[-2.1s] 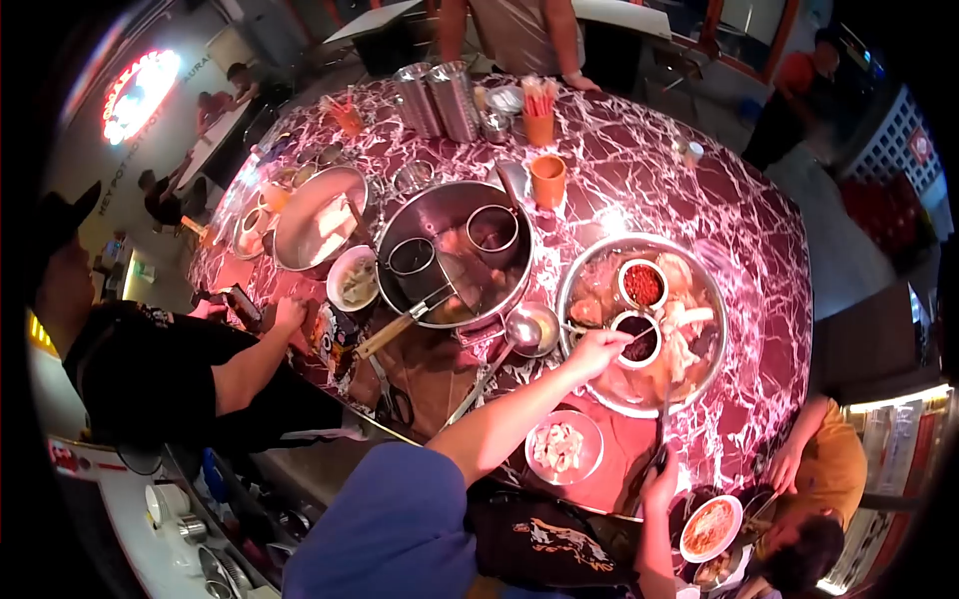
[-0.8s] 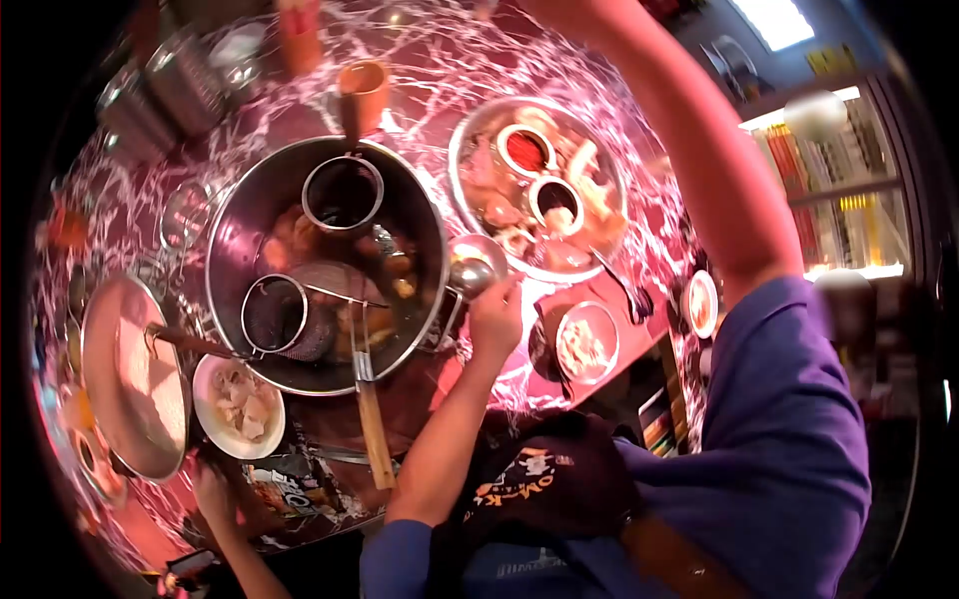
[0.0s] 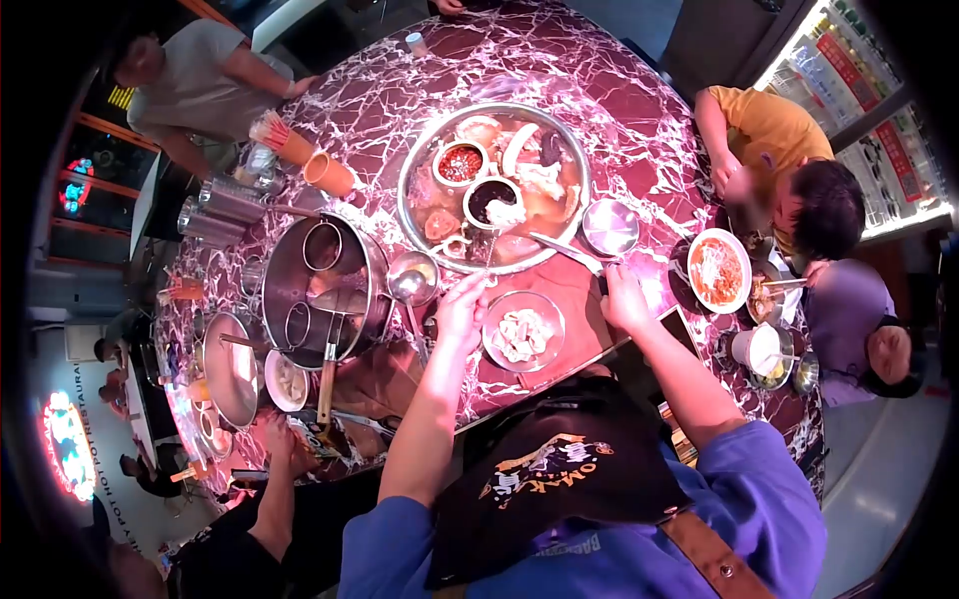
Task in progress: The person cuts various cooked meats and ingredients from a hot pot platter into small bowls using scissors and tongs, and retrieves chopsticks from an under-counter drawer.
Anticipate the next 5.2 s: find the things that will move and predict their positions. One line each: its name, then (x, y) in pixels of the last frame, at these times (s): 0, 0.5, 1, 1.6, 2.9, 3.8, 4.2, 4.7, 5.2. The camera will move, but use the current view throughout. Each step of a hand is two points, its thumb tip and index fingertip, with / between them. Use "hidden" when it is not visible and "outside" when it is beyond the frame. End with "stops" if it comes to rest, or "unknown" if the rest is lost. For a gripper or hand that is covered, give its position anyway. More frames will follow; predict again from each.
black-handled kitchen scissors: (584, 259) (615, 272) (656, 253) (659, 256) (651, 256) (664, 259) (651, 250) (578, 295) (578, 295)
small steel serving bowl: (610, 226) (610, 226) (610, 226) (610, 226) (610, 226) (610, 226) (610, 226) (609, 223) (623, 111)
thin metal meat fork: (490, 258) (527, 245) (579, 233) (577, 233) (591, 247) (584, 232) (578, 223) hidden hidden
left hand: (479, 286)/(482, 270) (505, 256)/(512, 246) (557, 242)/(566, 238) (554, 247)/(561, 242) (571, 259)/(575, 253) (565, 238)/(567, 238) (554, 237)/(552, 232) (447, 336)/(451, 332) (433, 332)/(436, 326)
right hand: (609, 293)/(610, 272) (642, 302)/(644, 272) (682, 276)/(677, 252) (682, 283)/(682, 252) (658, 288)/(670, 256) (689, 296)/(689, 260) (665, 292)/(675, 257) (623, 257)/(624, 261) (652, 117)/(655, 125)

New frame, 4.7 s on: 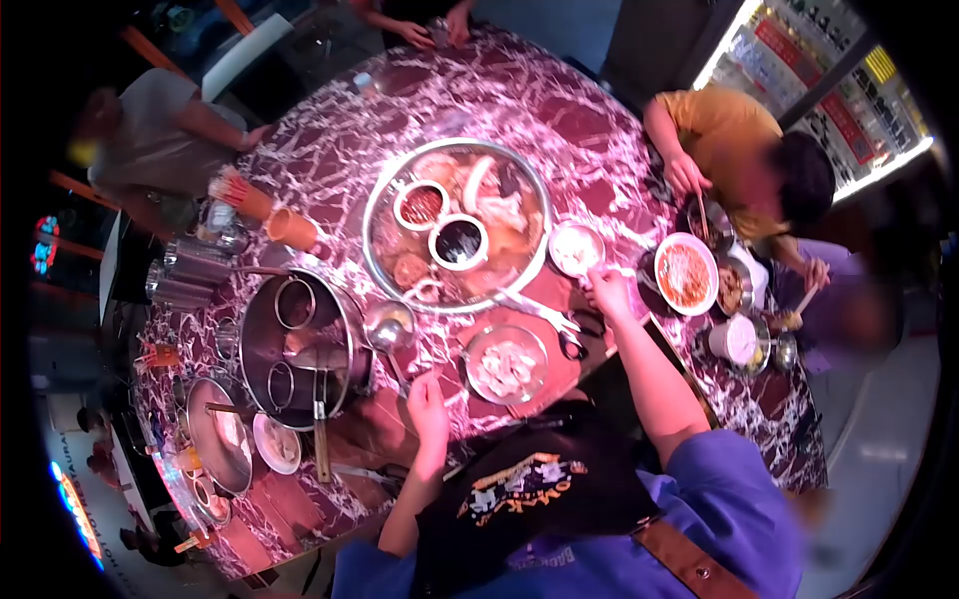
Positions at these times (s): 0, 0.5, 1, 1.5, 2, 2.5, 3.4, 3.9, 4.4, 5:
black-handled kitchen scissors: (554, 320) (554, 320) (554, 320) (554, 320) (551, 324) (545, 319) (550, 213) (527, 204) (523, 196) (518, 203)
small steel serving bowl: (575, 247) (578, 136) (496, 80) (453, 65) (453, 65) (453, 65) (453, 65) hidden hidden hidden
thin metal meat fork: hidden hidden hidden (469, 243) hidden hidden hidden (460, 241) (454, 219) (462, 221)
left hand: (432, 379)/(436, 375) (418, 378)/(420, 372) (441, 394)/(439, 391) (455, 261)/(456, 254) (496, 235)/(492, 236) (483, 246)/(482, 244) (465, 239)/(468, 232) (453, 259)/(453, 250) (446, 233)/(447, 225) (454, 231)/(458, 226)
right hand: (592, 277)/(593, 280) (606, 137)/(609, 144) (521, 86)/(520, 92) (585, 301)/(587, 287) (581, 336)/(585, 316) (568, 342)/(573, 319) (568, 232)/(569, 209) (557, 220)/(547, 197) (550, 206)/(539, 188) (534, 223)/(532, 193)

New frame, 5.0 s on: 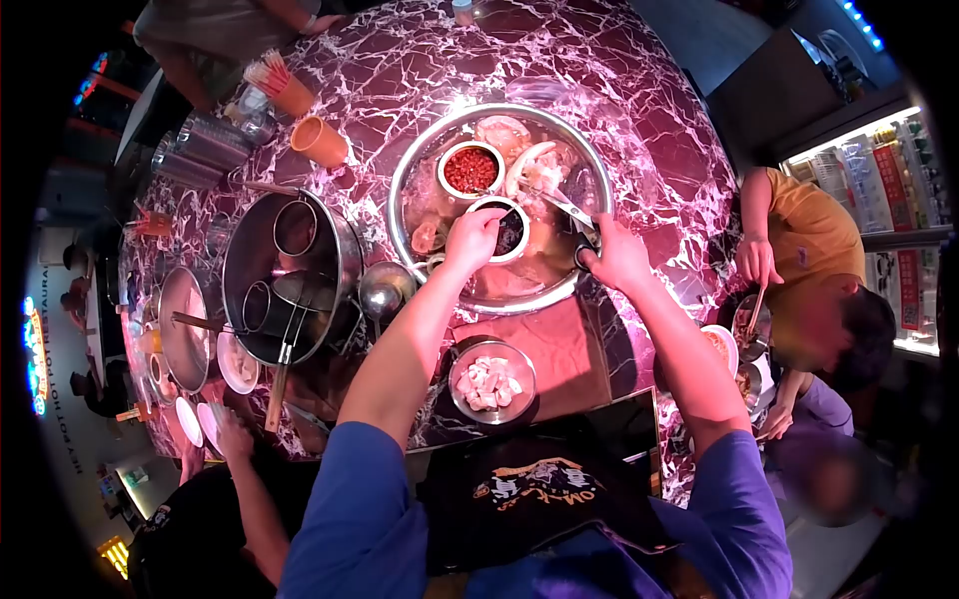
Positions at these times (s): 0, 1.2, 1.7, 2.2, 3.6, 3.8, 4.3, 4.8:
black-handled kitchen scissors: (578, 217) (591, 224) (581, 216) (562, 391) (542, 423) (556, 425) (552, 408) (594, 246)
thin metal meat fork: (509, 211) (509, 199) (508, 201) hidden (462, 410) (460, 406) (436, 402) (495, 219)
left hand: (496, 220)/(502, 214) (497, 213)/(504, 202) (491, 222)/(499, 211) (442, 393)/(450, 376) (444, 422)/(448, 408) (443, 421)/(448, 408) (410, 408)/(417, 396) (467, 232)/(471, 226)
right hand: (586, 253)/(600, 218) (609, 261)/(613, 231) (601, 253)/(603, 223) (579, 441)/(591, 402) (560, 466)/(565, 432) (579, 464)/(578, 434) (582, 445)/(578, 418) (599, 284)/(620, 255)

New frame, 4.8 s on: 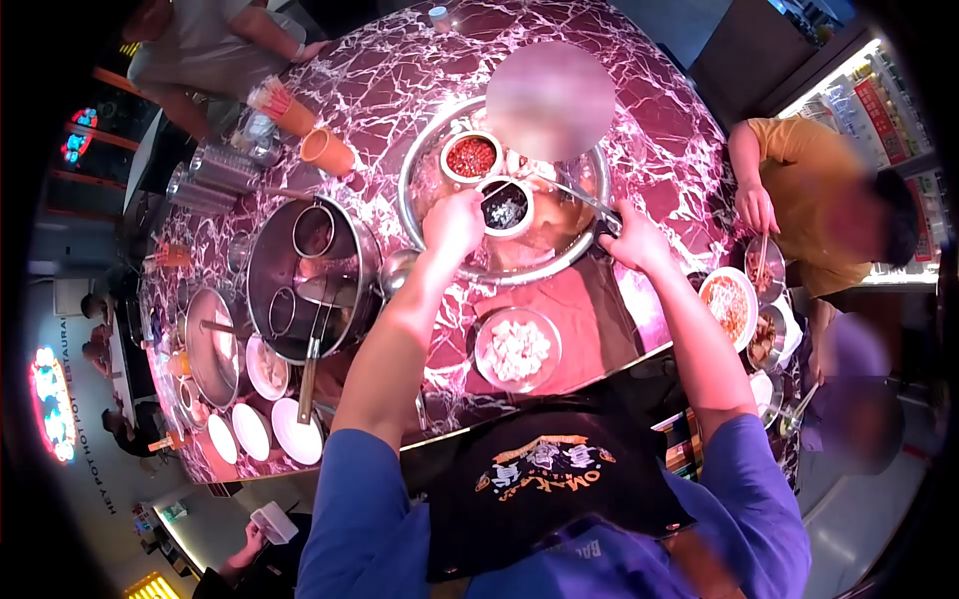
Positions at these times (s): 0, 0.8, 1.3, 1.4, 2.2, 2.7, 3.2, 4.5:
black-handled kitchen scissors: (595, 205) (580, 191) (581, 185) (584, 191) (567, 368) (576, 384) (581, 375) (589, 183)
thin metal meat fork: (498, 189) (523, 186) (514, 182) (515, 185) (478, 373) (486, 385) (480, 373) (512, 184)
left hand: (473, 203)/(476, 199) (511, 196)/(513, 193) (501, 191)/(505, 188) (502, 193)/(506, 189) (470, 394)/(475, 378) (475, 405)/(477, 392) (463, 389)/(466, 380) (495, 196)/(499, 191)
right hand: (605, 237)/(620, 208) (597, 219)/(601, 194) (602, 211)/(603, 187) (598, 210)/(596, 187) (604, 395)/(594, 368) (607, 411)/(601, 381) (619, 403)/(607, 381) (617, 213)/(613, 188)

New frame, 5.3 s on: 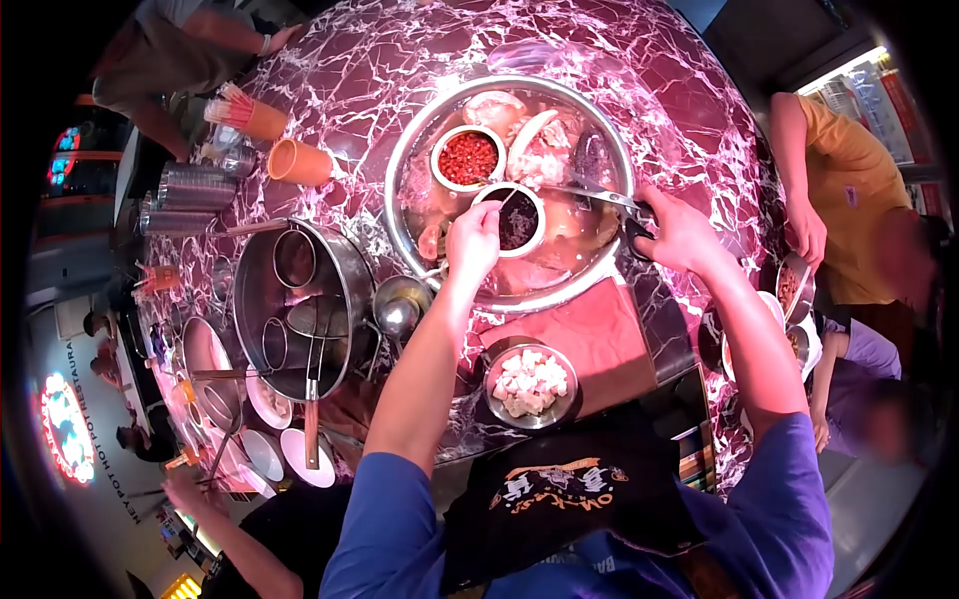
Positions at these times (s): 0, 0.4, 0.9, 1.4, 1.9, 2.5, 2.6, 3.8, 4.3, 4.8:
black-handled kitchen scissors: (614, 199) (593, 193) (608, 199) (604, 205) (589, 197) (595, 201) (602, 209) (566, 412) (565, 441) (563, 445)
thin metal meat fork: (509, 196) (512, 192) (513, 190) (513, 189) (515, 185) (515, 193) (510, 195) (493, 410) (489, 431) (491, 444)
left hand: (493, 210)/(496, 202) (499, 203)/(503, 197) (501, 202)/(504, 197) (500, 199)/(503, 194) (503, 201)/(505, 195) (500, 214)/(506, 204) (497, 214)/(503, 204) (480, 433)/(482, 420) (479, 450)/(478, 438) (478, 459)/(480, 449)
right hand: (639, 239)/(639, 198) (618, 228)/(617, 194) (629, 234)/(625, 202) (625, 246)/(631, 210) (607, 236)/(611, 205) (615, 241)/(617, 204) (624, 248)/(624, 209) (582, 453)/(592, 418) (577, 471)/(578, 449) (581, 477)/(587, 452)

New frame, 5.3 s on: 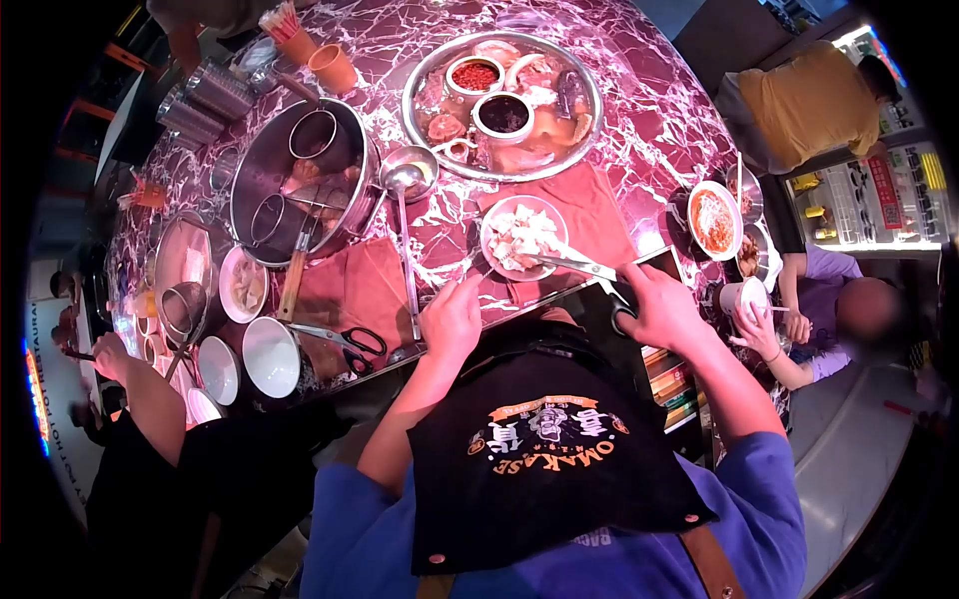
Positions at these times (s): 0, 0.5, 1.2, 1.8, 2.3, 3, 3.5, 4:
black-handled kitchen scissors: (595, 270) (581, 259) (601, 233) hidden hidden (597, 202) (597, 202) (591, 193)
steel bowl of cut meat: (523, 237) (523, 237) (523, 237) (523, 237) (523, 237) (523, 237) (460, 239) (438, 245)
thin metal meat fork: (491, 270) (488, 267) hidden hidden hidden hidden hidden (541, 288)
empty steel bowl: hidden hidden hidden hidden hidden hidden (375, 443) (539, 262)
left hand: (474, 291)/(478, 280) (471, 285)/(474, 277) (424, 316)/(426, 310) outside outside outside (388, 478)/(385, 475) (519, 307)/(514, 297)
right hand: (624, 315)/(625, 276) (618, 292)/(607, 264) (625, 268)/(619, 232) (513, 261)/(515, 228) (559, 398)/(569, 380) (564, 286)/(557, 287) (497, 243)/(505, 244) (609, 222)/(617, 201)

